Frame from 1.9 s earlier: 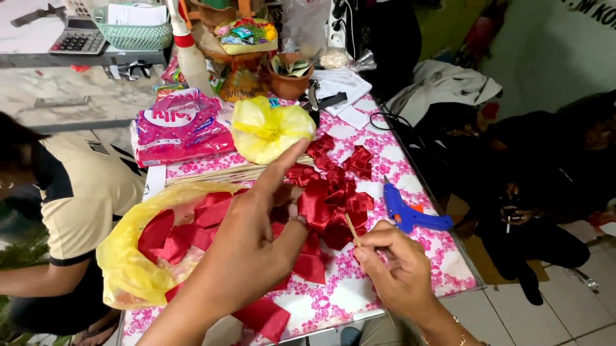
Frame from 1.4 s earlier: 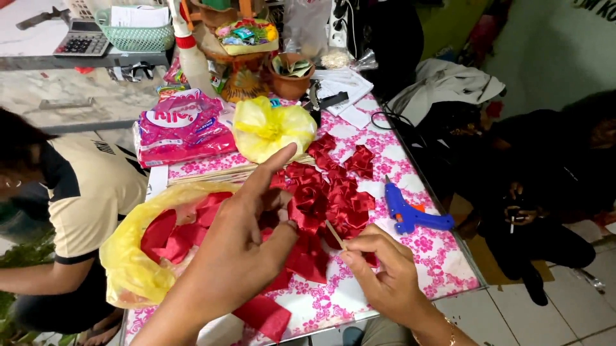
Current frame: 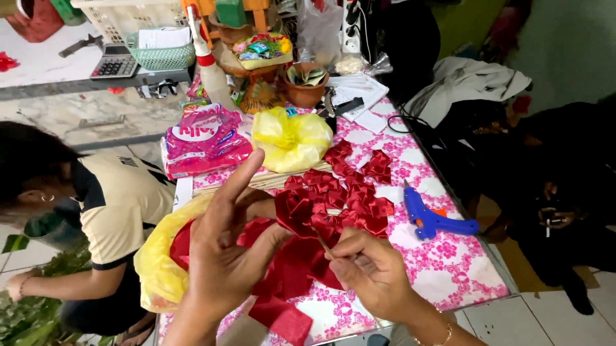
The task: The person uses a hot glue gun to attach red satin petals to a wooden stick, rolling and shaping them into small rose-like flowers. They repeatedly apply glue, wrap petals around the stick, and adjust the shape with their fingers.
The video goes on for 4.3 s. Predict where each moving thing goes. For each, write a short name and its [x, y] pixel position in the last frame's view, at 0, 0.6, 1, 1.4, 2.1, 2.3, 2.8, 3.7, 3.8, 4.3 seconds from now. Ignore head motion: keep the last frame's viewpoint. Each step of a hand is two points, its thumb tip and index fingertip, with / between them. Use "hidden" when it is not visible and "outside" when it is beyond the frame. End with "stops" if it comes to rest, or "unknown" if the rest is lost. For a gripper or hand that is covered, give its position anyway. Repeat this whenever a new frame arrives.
red satin rose: [296, 211] [286, 212] [293, 228] [279, 237] [310, 228] [316, 219] [321, 223] [323, 232] [324, 232] [314, 232]
thin wooden stick: [334, 258] [328, 287] [332, 315] [314, 302] [326, 301] [333, 294] [339, 295] [361, 296] [362, 300] [345, 274]
left hand: [293, 224]/[254, 160] [292, 235]/[244, 208] [299, 245]/[251, 237] [292, 255]/[238, 253] [312, 247]/[274, 238] [315, 241]/[282, 223] [319, 242]/[313, 238] [328, 254]/[327, 245] [330, 254]/[329, 245] [324, 247]/[329, 239]
right hand: [334, 264]/[330, 260] [316, 270]/[318, 271] [316, 283]/[316, 280] [311, 296]/[309, 259] [321, 294]/[321, 241] [326, 291]/[323, 235] [335, 292]/[332, 240] [351, 287]/[333, 249] [351, 286]/[334, 251] [337, 278]/[345, 254]

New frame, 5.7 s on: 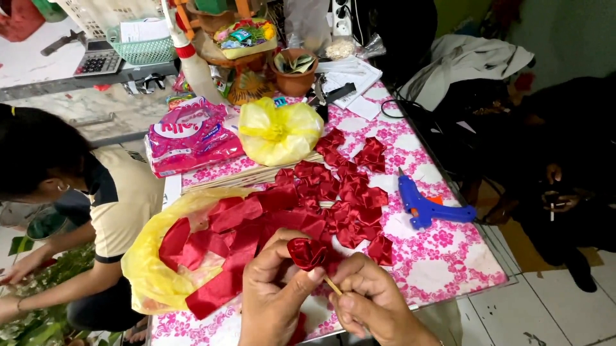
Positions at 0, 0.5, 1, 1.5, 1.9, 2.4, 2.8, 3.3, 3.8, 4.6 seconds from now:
red satin rose: [307, 253] [322, 272] [314, 240] [318, 249] [321, 274] [335, 250] [339, 259] [348, 243] [339, 235] [332, 236]
thin wooden stick: [341, 294] [345, 299] [339, 287] [348, 304] [354, 302] [361, 316] [346, 322] [349, 321] [350, 312] [350, 300]
left hand: [323, 269]/[316, 262] [344, 281]/[342, 272] [317, 258]/[322, 255] [323, 267]/[327, 261] [342, 287]/[348, 280] [337, 283]/[344, 265] [344, 276]/[343, 273] [351, 276]/[343, 242] [341, 255]/[345, 260] [336, 252]/[342, 252]
right hand: [340, 298]/[336, 282] [348, 308]/[343, 293] [340, 293]/[337, 261] [340, 300]/[326, 261] [353, 309]/[356, 284] [355, 301]/[348, 287] [348, 301]/[336, 290] [351, 288]/[346, 290] [349, 286]/[342, 288] [349, 286]/[346, 248]

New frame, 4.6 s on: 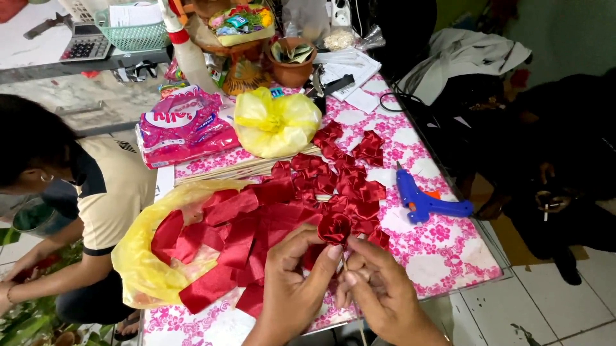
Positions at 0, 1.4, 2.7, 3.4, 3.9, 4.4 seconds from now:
red satin rose: [334, 229] [339, 241] [377, 179] stops
thin wooden stick: [350, 293] [345, 306] [384, 273] [371, 258] [357, 266] [356, 268]
red satin petal: hidden hidden hidden [308, 219] [279, 190] [286, 198]
left hand: [338, 245]/[344, 245] [354, 273]/[334, 228] [321, 194]/[325, 180] [301, 208]/[306, 211] [275, 200]/[266, 174] [274, 192]/[284, 179]
right hand: [349, 279]/[347, 241] [350, 288]/[362, 267] [380, 251]/[372, 242] [354, 213]/[349, 213] [336, 233]/[334, 224] [435, 221]/[418, 184]

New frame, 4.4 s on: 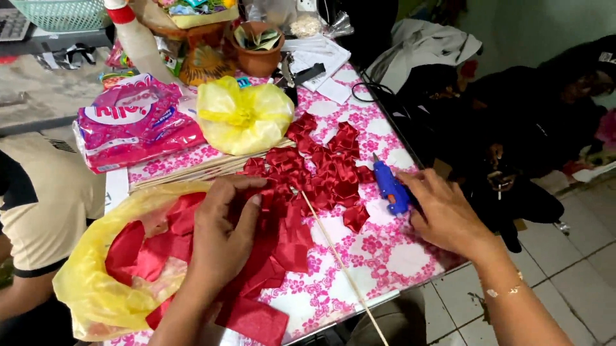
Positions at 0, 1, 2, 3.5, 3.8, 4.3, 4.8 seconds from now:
blue hot glue gun: [397, 192] [338, 215] [327, 221] [338, 204] [338, 204] [329, 222] [339, 208]
left hand: [253, 196]/[263, 182] [250, 201]/[260, 166] [248, 207]/[261, 167] stops
right hand: [416, 213]/[398, 177] [334, 233]/[327, 212] [320, 236]/[332, 235] [329, 223]/[335, 213] [329, 223]/[334, 212] [323, 238]/[336, 235] [332, 229]/[338, 218]

